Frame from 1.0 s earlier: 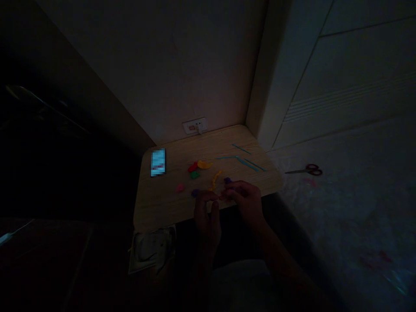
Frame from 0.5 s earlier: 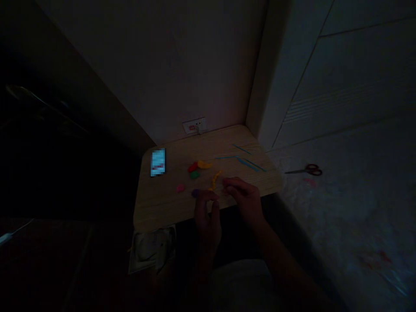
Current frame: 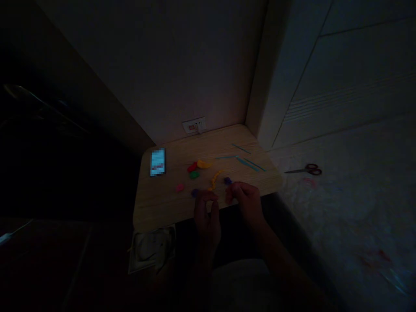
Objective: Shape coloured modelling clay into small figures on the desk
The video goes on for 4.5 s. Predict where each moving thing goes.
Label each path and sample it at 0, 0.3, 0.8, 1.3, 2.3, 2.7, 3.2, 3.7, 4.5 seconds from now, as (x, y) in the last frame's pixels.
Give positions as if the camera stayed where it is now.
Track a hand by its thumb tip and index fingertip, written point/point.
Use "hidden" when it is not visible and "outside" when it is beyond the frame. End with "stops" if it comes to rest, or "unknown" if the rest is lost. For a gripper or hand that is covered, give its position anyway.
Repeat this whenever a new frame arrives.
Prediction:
small purple clay piece: (223, 187) (222, 187) (222, 189) (223, 191) (215, 190) (214, 195) (213, 198) (211, 198) hidden
left hand: (216, 200)/(217, 201) (216, 200)/(217, 202) (216, 200)/(218, 202) (216, 199)/(217, 201) (217, 197)/(212, 189) (207, 194)/(212, 196) (217, 196)/(211, 192) (212, 195)/(212, 191) (232, 200)/(234, 193)
right hand: (230, 185)/(226, 193) (224, 188)/(223, 182) (234, 180)/(227, 191) (221, 194)/(227, 180) (218, 198)/(213, 189) (223, 196)/(221, 186) (225, 190)/(223, 185) (227, 190)/(224, 186) (225, 186)/(224, 167)

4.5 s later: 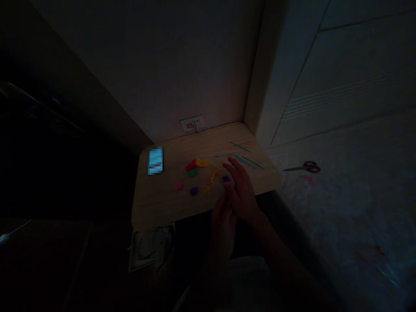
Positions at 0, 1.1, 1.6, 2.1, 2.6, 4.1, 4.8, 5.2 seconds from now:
left hand: (231, 198)/(233, 191) (229, 197)/(233, 188) (224, 195)/(223, 187) (223, 198)/(219, 185) (220, 197)/(223, 192) (225, 201)/(227, 198) (218, 192)/(224, 200) (230, 200)/(222, 198)
right hand: (224, 184)/(223, 165) (230, 180)/(227, 164) (241, 181)/(229, 176) (226, 200)/(221, 194) (229, 197)/(223, 194) (224, 205)/(218, 199) (226, 202)/(223, 190) (237, 187)/(235, 182)

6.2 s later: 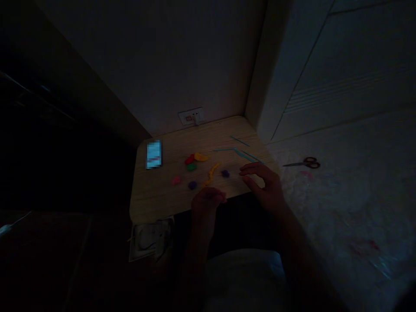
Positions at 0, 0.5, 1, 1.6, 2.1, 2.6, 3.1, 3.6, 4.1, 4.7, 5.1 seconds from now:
small purple clay piece: (217, 197) (218, 194) (213, 195) (216, 194) (218, 191) (220, 189) (237, 173) (238, 171) (232, 178) hidden hidden
left hand: (221, 194)/(218, 193) (217, 192)/(217, 188) (224, 198)/(213, 191) (222, 193)/(217, 192) (219, 192)/(215, 193) (223, 191)/(217, 185) (226, 181)/(228, 172) (228, 176)/(229, 168) (233, 181)/(225, 175) (233, 182)/(226, 174) (223, 177)/(222, 171)
right hand: (243, 177)/(240, 176) (243, 177)/(240, 177) (244, 177)/(240, 176) (243, 177)/(240, 176) (243, 177)/(240, 176) (221, 194)/(217, 189) (238, 175)/(234, 172) (240, 174)/(235, 169) (233, 179)/(232, 176) (233, 178)/(232, 176) (238, 174)/(234, 170)

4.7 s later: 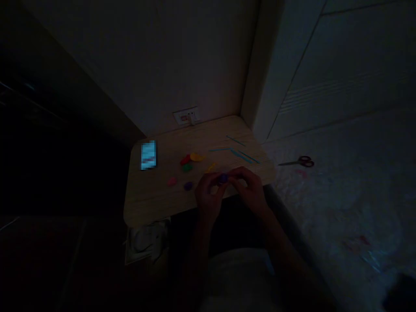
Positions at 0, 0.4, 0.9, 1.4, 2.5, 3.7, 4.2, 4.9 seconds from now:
purple clay lump: (188, 186) (188, 186) (188, 186) hidden (187, 185) (208, 188) stops
left hand: (229, 183)/(223, 175) (220, 178)/(218, 171) (217, 178)/(220, 177) (195, 180)/(196, 181) (188, 187)/(186, 183) (214, 193)/(213, 183) (214, 193)/(213, 184) (214, 194)/(209, 184)
right hand: (229, 178)/(228, 176) (234, 174)/(231, 171) (222, 185)/(221, 173) (228, 176)/(222, 167) (228, 178)/(223, 167) (212, 187)/(210, 190) (217, 178)/(221, 195) (215, 190)/(213, 190)

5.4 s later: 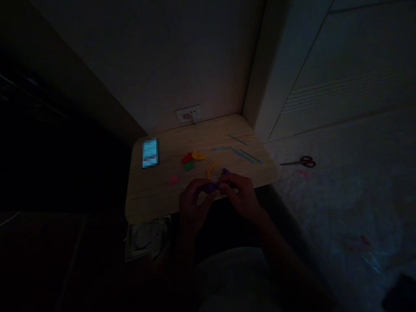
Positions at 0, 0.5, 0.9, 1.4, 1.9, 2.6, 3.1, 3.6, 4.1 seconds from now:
purple clay lump: (211, 186) (209, 187) (212, 189) (210, 189) (209, 188) (198, 186) (192, 185) stops
left hand: (216, 191)/(210, 183) (215, 191)/(208, 185) (218, 194)/(213, 188) (217, 193)/(211, 186) (215, 192)/(210, 184) (195, 183)/(194, 181) stops
right hand: (218, 185)/(217, 187) (216, 189)/(214, 190) (219, 183)/(222, 197) (216, 189)/(215, 188) (232, 173)/(230, 183) (226, 175)/(226, 176) (227, 174)/(223, 171) (231, 172)/(229, 182) (230, 172)/(227, 173)

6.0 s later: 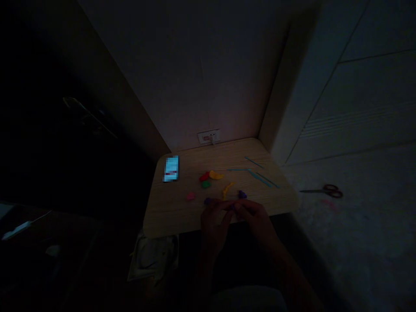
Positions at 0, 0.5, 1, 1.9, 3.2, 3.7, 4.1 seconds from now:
small purple clay piece: (232, 207) (233, 211) (231, 210) (212, 215) (212, 212) hidden hidden
left hand: (233, 210)/(235, 203) (231, 213)/(232, 216) (231, 211)/(234, 207) (221, 207)/(222, 208) (222, 205)/(221, 204) (206, 205)/(219, 215) (208, 205)/(212, 218)
right hand: (234, 205)/(231, 209) (233, 209)/(234, 225) (233, 209)/(231, 215) (240, 201)/(235, 213) stops

